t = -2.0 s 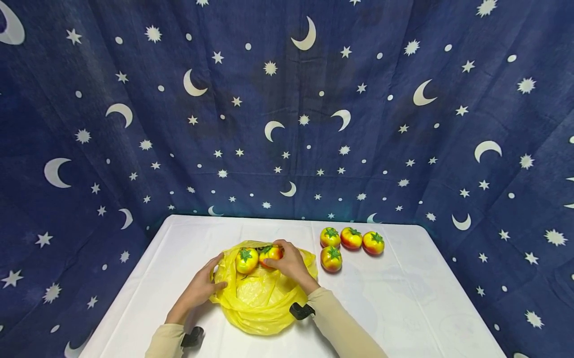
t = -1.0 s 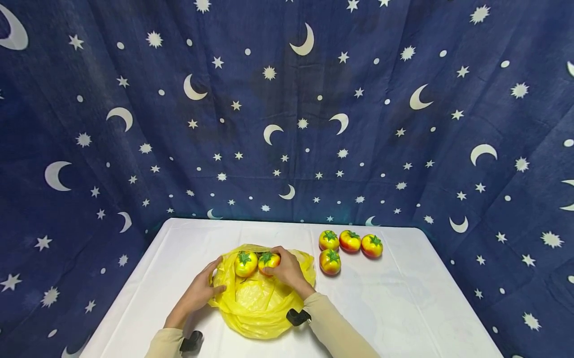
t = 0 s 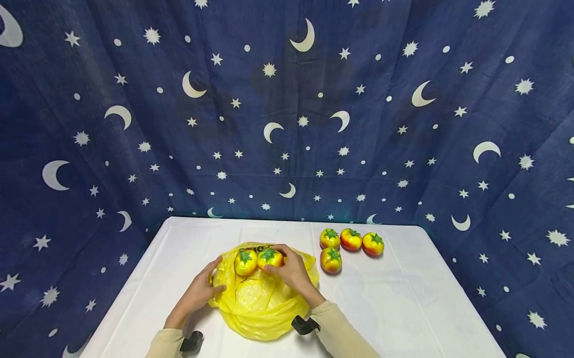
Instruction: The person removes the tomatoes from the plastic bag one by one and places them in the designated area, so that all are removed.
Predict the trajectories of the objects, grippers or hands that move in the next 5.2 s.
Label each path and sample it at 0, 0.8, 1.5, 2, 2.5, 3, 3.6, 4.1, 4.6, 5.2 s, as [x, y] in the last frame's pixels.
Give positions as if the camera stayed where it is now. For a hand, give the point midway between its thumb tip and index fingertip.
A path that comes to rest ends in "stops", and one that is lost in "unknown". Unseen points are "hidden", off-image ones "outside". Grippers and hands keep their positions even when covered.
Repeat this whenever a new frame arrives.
yellow-red tomato: [270, 260] [271, 262] [279, 261] [291, 257] [307, 253] [319, 251] [334, 249] [343, 249] [353, 253] [354, 259]
right hand: [270, 259] [270, 261] [279, 260] [291, 258] [307, 252] [321, 251] [336, 248] [347, 249] [357, 252] [358, 258]

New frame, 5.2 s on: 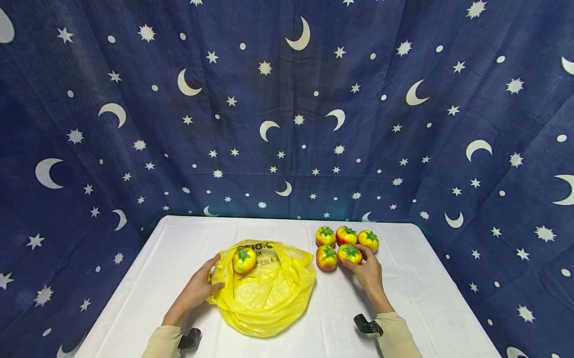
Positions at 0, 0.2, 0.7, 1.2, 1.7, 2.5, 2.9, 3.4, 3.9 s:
right hand: [354, 255] [354, 256] [354, 257] [355, 255] [355, 243] [329, 236] [307, 240] [284, 247] [265, 255]

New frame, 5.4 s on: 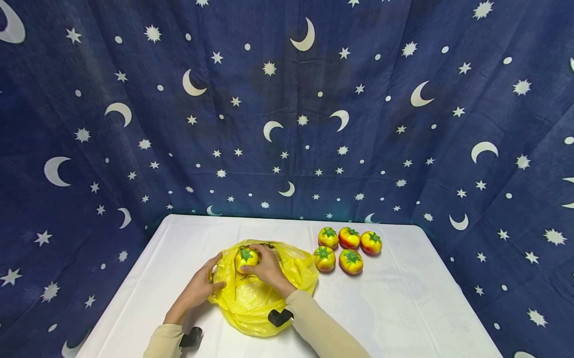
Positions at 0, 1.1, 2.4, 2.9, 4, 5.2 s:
yellow-red tomato: [247, 260] [247, 260] [253, 257] [268, 256] [299, 251] [331, 248]
right hand: [246, 259] [245, 260] [252, 255] [267, 254] [300, 249] [333, 246]

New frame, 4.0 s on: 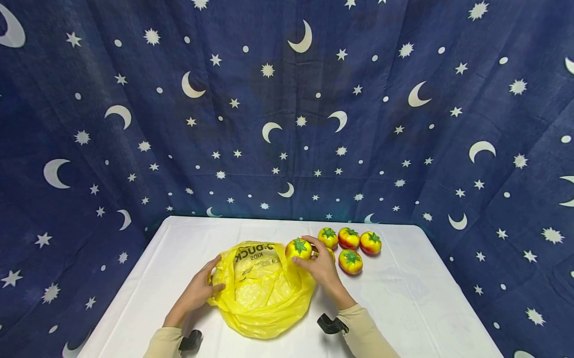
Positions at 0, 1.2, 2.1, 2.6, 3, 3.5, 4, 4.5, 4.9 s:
yellow-red tomato: [299, 252] [330, 248] [353, 248] [363, 251] [372, 254] [378, 258] [377, 259] stops
right hand: [299, 249] [332, 246] [356, 244] [367, 249] [377, 251] [383, 254] [381, 257] stops

